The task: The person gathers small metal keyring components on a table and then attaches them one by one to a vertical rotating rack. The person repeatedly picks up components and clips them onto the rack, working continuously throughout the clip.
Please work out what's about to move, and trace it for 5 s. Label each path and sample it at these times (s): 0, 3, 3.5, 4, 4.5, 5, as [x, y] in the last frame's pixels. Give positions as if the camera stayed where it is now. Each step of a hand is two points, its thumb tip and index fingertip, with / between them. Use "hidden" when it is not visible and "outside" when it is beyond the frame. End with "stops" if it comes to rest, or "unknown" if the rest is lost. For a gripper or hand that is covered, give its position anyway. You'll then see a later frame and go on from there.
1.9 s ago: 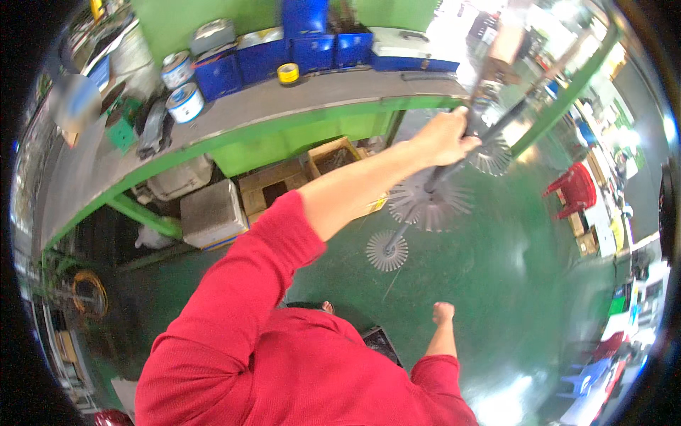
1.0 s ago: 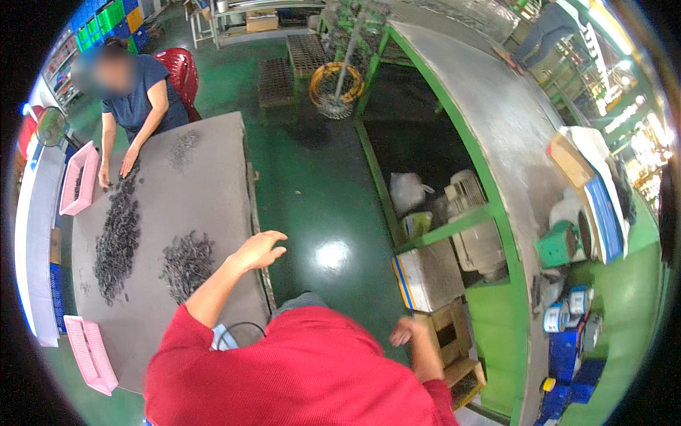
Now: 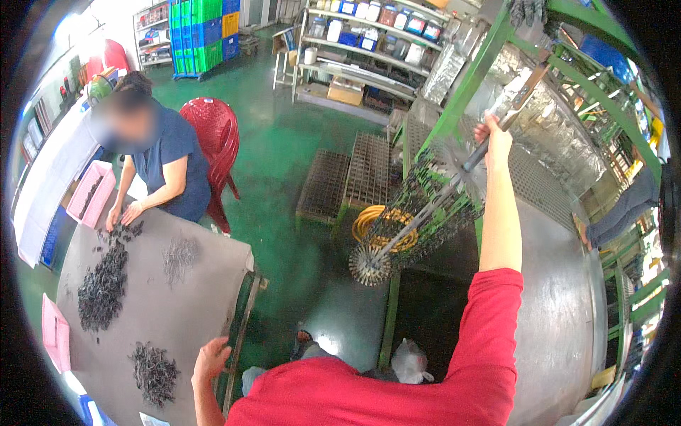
left hand: [229, 352]/[225, 341] outside unknown

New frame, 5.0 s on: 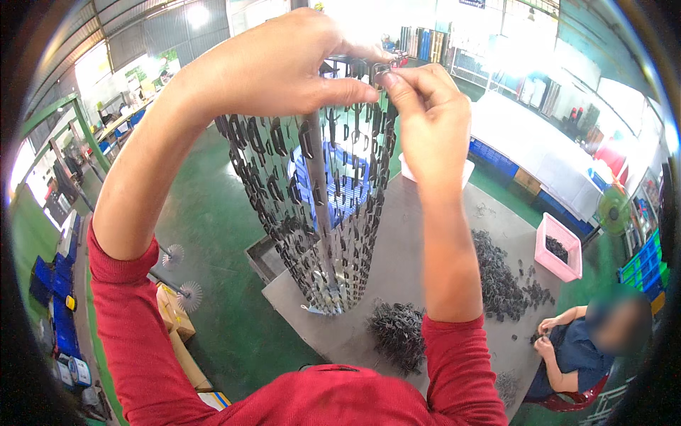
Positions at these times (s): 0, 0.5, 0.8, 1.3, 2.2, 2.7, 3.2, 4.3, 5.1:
metal rack loaded with black clips: [316, 176] [331, 173] [335, 177] [345, 184] [350, 179] hidden hidden [332, 178] [338, 177]
wire strands of black clips: [387, 144] [404, 155] [414, 183] [409, 213] [422, 209] [434, 253] [414, 307] hidden hidden
wire strands of black clips: hidden hidden hidden hidden hidden hidden hidden [405, 160] [416, 186]
left hand: [362, 100]/[384, 57] [391, 126]/[406, 67] [389, 117]/[409, 63] [402, 126]/[422, 64] [431, 108]/[431, 73] unknown
right hand: [387, 79]/[388, 79] [413, 87]/[400, 89] [447, 96]/[431, 95] [423, 90]/[426, 82] [460, 99]/[443, 88] [500, 143]/[489, 132] [433, 289]/[438, 282] [410, 89]/[412, 91] [448, 104]/[439, 94]

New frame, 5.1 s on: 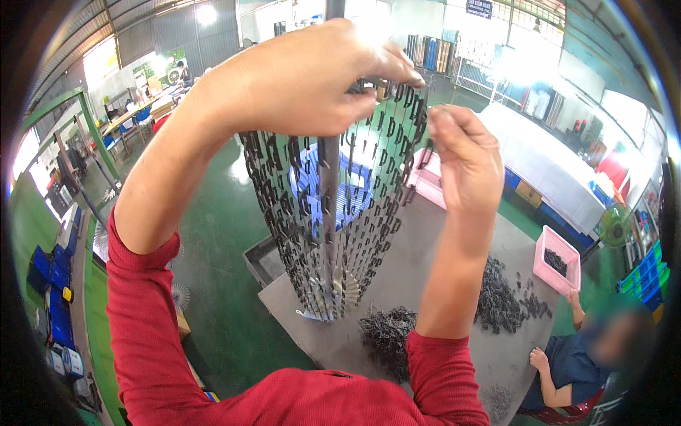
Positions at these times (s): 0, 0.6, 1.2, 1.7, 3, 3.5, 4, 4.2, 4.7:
metal rack loaded with black clips: [329, 186] [327, 185] [329, 187] [324, 186] [329, 183] [332, 184] [330, 191] [325, 189] [310, 189]
wire strands of black clips: [408, 197] [400, 214] [406, 176] [416, 224] hidden hidden hidden hidden hidden
wire strands of black clips: hidden hidden hidden hidden [393, 169] [405, 179] [401, 196] [407, 209] [398, 308]
left hand: [356, 92]/[405, 74] [343, 95]/[393, 66] [371, 80]/[402, 79] [351, 73]/[402, 77] [381, 84]/[414, 83] [389, 85]/[409, 90] [394, 85]/[436, 83] [370, 80]/[418, 76] [339, 72]/[383, 62]
right hand: [441, 116]/[433, 106] [413, 103]/[420, 95] [419, 91]/[416, 88] [475, 132]/[462, 118] [409, 96]/[412, 100] [423, 102]/[414, 103] [451, 111]/[432, 115] [443, 130]/[430, 136] [405, 292]/[406, 294]

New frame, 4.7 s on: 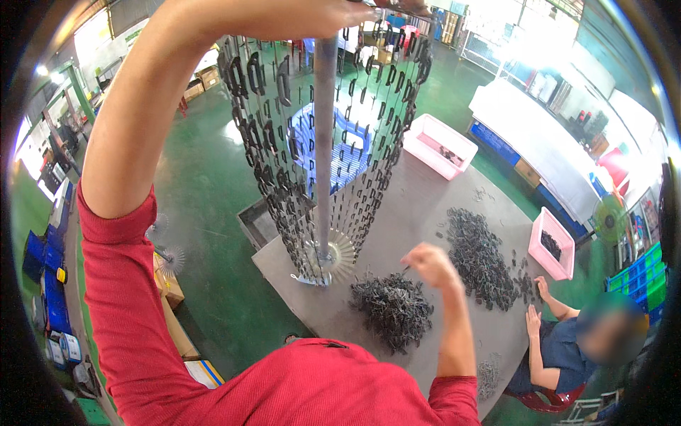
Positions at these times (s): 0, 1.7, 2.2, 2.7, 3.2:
metal rack loaded with black clips: [323, 138] hidden [349, 132] [346, 136] [349, 137]
wire strands of black clips: hidden hidden hidden [429, 131] [434, 168]
right hand: [408, 261]/[408, 263] [450, 238]/[453, 243] [440, 61]/[452, 59] [450, 56]/[458, 56] [495, 85]/[490, 74]

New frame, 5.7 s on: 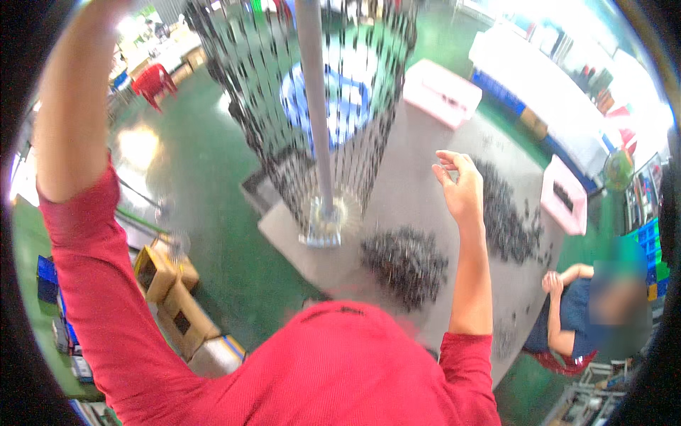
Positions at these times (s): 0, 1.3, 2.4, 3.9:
metal rack loaded with black clips: [317, 101] [320, 72] [300, 73] [297, 94]
wire strands of black clips: hidden [431, 61] [413, 76] [427, 216]
right hand: [448, 172]/[453, 158] outside outside [447, 185]/[447, 186]

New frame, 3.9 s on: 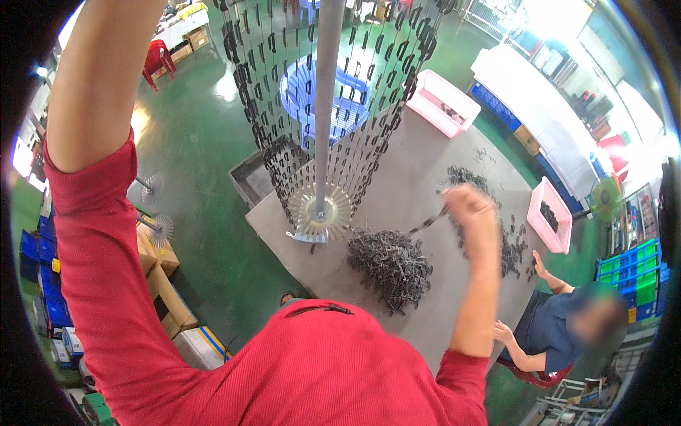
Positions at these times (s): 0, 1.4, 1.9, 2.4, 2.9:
metal rack loaded with black clips: [325, 96] [355, 70] [356, 72] [352, 77] [346, 74]
wire strands of black clips: hidden [452, 66] [452, 70] [455, 76] [447, 135]
right hand: [445, 198]/[444, 198] outside outside outside [514, 42]/[504, 33]

